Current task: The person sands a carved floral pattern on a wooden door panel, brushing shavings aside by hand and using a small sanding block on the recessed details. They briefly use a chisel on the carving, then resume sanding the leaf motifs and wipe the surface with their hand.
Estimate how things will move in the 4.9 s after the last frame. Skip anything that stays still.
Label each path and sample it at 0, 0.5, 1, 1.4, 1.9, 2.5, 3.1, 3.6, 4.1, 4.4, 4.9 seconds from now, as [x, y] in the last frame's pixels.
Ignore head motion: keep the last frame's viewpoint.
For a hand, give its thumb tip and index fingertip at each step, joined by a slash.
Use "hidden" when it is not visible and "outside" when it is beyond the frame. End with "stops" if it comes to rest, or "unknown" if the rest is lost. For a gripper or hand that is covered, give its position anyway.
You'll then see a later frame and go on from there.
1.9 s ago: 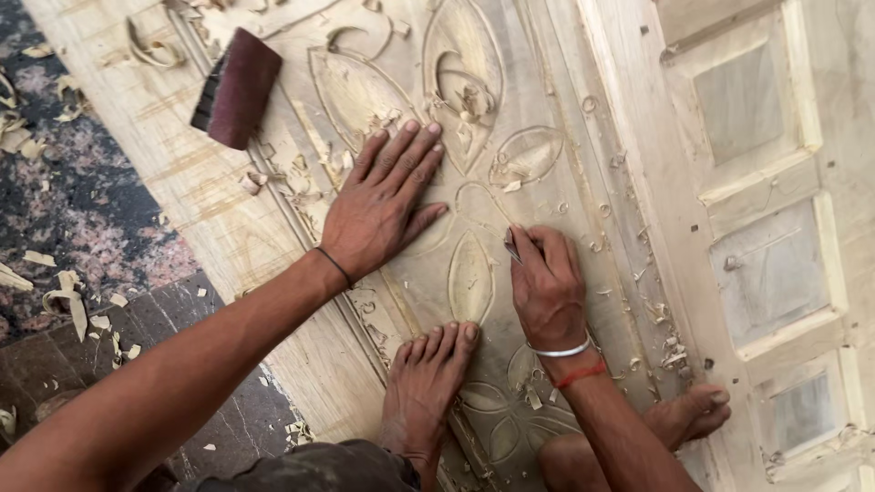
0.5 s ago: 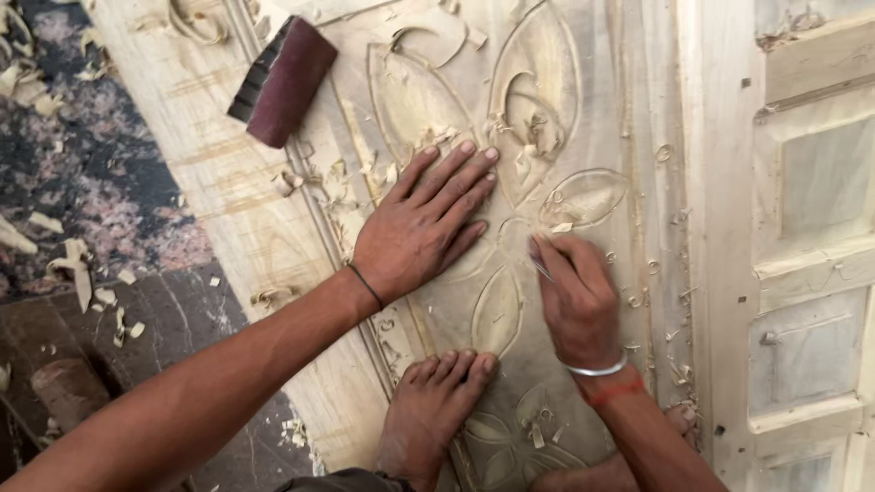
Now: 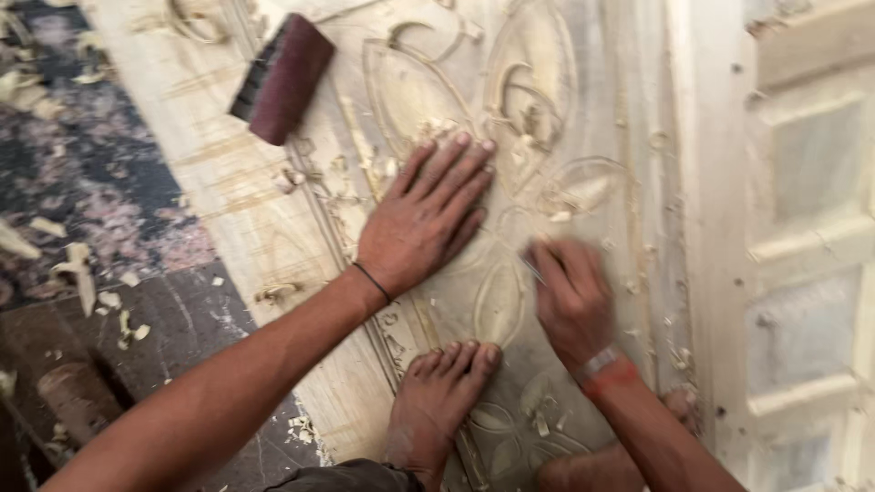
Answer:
small folded maroon sandpaper piece: [530, 264] [542, 282] [537, 277] [529, 270] [559, 307] [525, 237] [523, 226] [510, 234] [528, 227] [523, 243] [562, 262]
right hand: [544, 268]/[541, 241] [549, 277]/[543, 247] [555, 290]/[554, 262] [552, 289]/[554, 265] [553, 296]/[551, 270] [538, 261]/[536, 237] [544, 244]/[527, 218] [533, 228]/[521, 217] [554, 220]/[532, 208] [530, 228]/[523, 224] [551, 262]/[560, 235]

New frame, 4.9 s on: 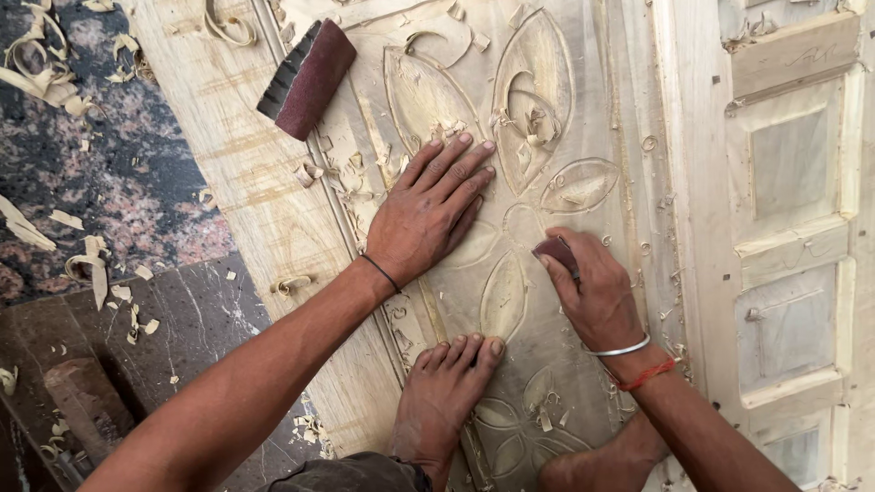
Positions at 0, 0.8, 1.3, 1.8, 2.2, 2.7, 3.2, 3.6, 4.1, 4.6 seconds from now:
small folded maroon sandpaper piece: [556, 256] [535, 238] [527, 234] [537, 230] [533, 240] [536, 233] [535, 222] [531, 240] [531, 243] [533, 231]
right hand: [546, 256]/[554, 230] [515, 238]/[532, 239] [509, 230]/[528, 239] [513, 226]/[529, 231] [515, 225]/[529, 228] [514, 224]/[532, 231] [514, 219]/[532, 228] [513, 222]/[529, 227] stops

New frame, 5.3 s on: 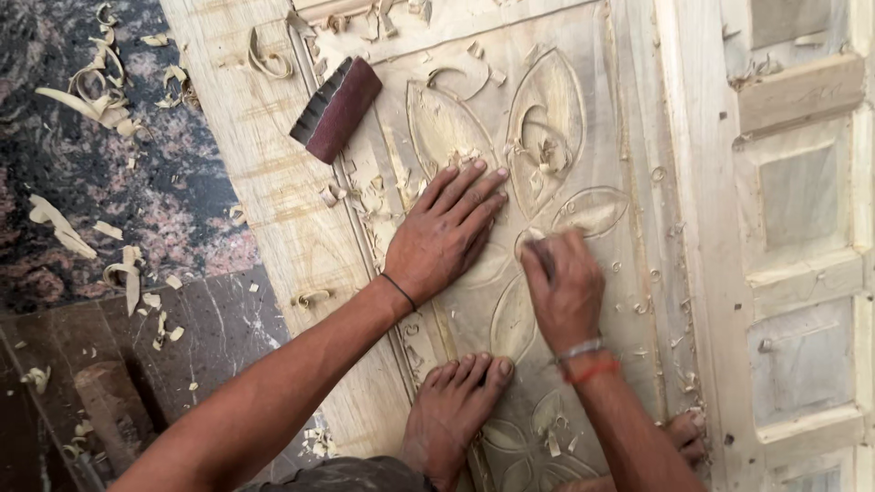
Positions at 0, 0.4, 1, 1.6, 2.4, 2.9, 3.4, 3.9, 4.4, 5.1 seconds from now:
small folded maroon sandpaper piece: [540, 257] [541, 258] [542, 271] [542, 268] [540, 262] [623, 209] [550, 254] [565, 259] [548, 257] [522, 262]
right hand: [526, 249]/[537, 251] [525, 254]/[533, 253] [526, 259]/[533, 255] [524, 248]/[540, 256] [531, 239]/[545, 242] [595, 202]/[602, 207] [552, 248]/[553, 230] [564, 253]/[547, 239] [560, 261]/[539, 247] [544, 257]/[534, 241]

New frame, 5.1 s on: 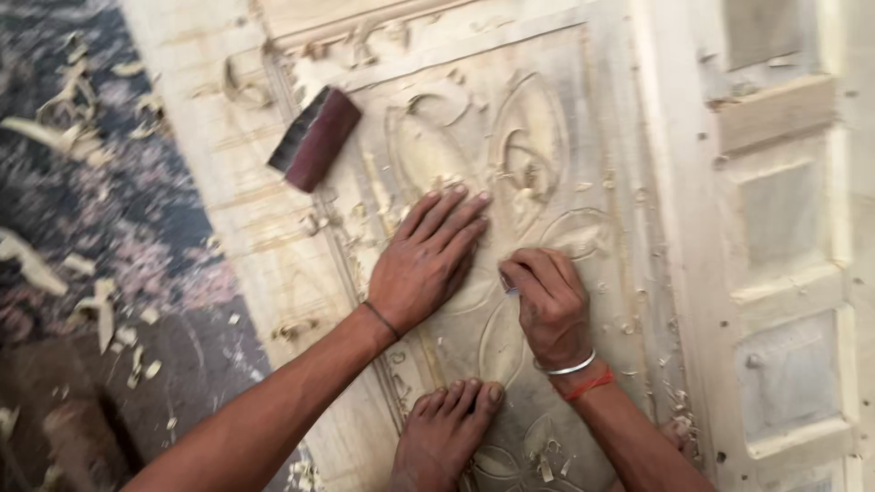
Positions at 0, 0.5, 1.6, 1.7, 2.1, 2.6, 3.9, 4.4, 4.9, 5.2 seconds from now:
small folded maroon sandpaper piece: [507, 282] [516, 279] [519, 273] [533, 269] [518, 272] [522, 278] [529, 272] [540, 274] [537, 271] [545, 270]
right hand: [529, 276]/[519, 260] [532, 274]/[520, 256] [547, 264]/[529, 248] [535, 264]/[517, 260] [535, 266]/[521, 251] [524, 267]/[514, 257] [550, 269]/[536, 252] [541, 267]/[527, 255] [539, 270]/[523, 257] [539, 265]/[532, 252]

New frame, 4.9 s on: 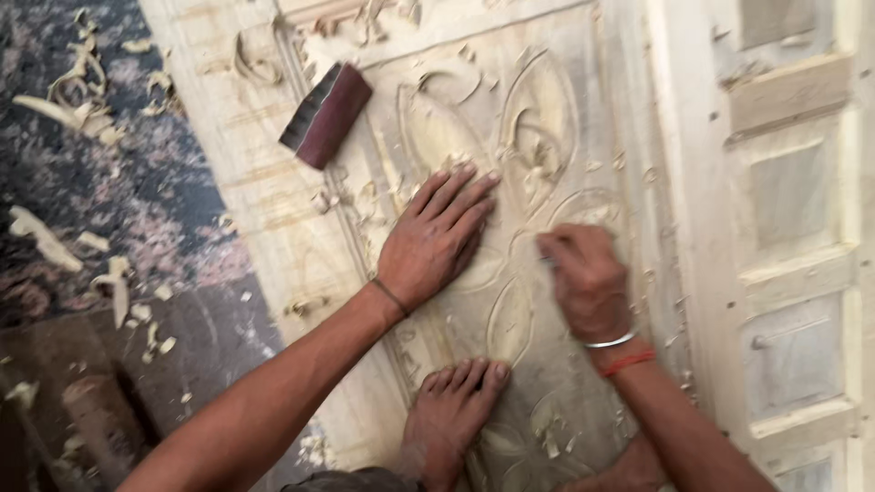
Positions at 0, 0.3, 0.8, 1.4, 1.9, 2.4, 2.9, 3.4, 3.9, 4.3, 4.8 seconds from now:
small folded maroon sandpaper piece: [545, 253] [554, 252] [549, 240] [539, 249] [530, 245] [522, 247] [506, 256] [649, 248] [645, 248] [644, 249] [553, 257]
left hand: [479, 229]/[489, 199] [480, 229]/[489, 197] [479, 230]/[488, 198] [479, 231]/[488, 199] [479, 230]/[487, 198] [476, 231]/[487, 199] [476, 226]/[484, 197] [533, 308]/[553, 273] [505, 270]/[538, 233] [509, 277]/[537, 246] [498, 264]/[517, 233]
right hand: [547, 253]/[531, 239] [548, 248]/[540, 234] [552, 242]/[546, 228] [543, 247]/[530, 236] [543, 245]/[532, 233] [547, 243]/[536, 229] [519, 264]/[507, 257] [633, 233]/[633, 237] [627, 232]/[627, 239] [632, 232]/[626, 240] [532, 252]/[536, 237]

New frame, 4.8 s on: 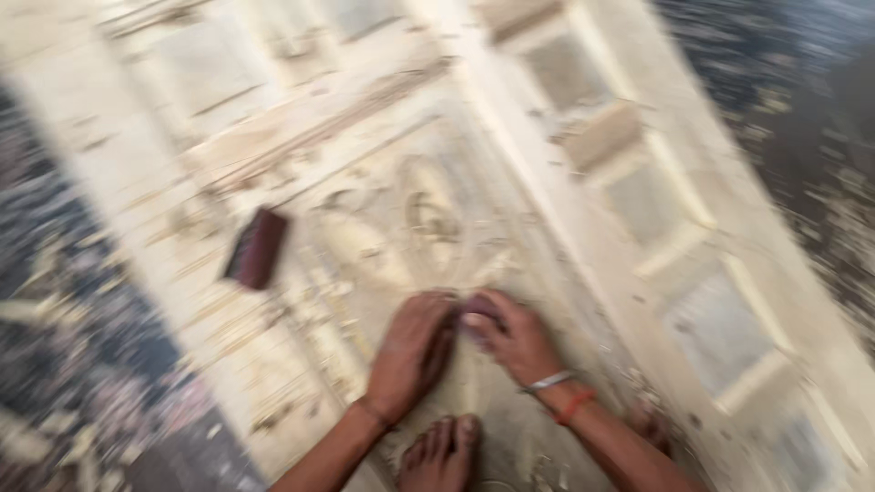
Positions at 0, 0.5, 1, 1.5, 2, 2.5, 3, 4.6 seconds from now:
small folded maroon sandpaper piece: [479, 313] [477, 346] [448, 343] [458, 347] [455, 377] [468, 403] stops
steel chisel with dark handle: hidden hidden outside outside outside [680, 462] [587, 367] [571, 351]
left hand: [445, 335]/[451, 303] [441, 350]/[449, 321] outside/[489, 467] [401, 340]/[416, 299] [414, 378]/[423, 333] [430, 352]/[436, 307] [437, 298]/[443, 265] [566, 370]/[559, 368]
right hand: [472, 315]/[474, 300] [553, 360]/[552, 330] outside outside [491, 487]/[507, 478] outside [621, 411]/[609, 369] unknown

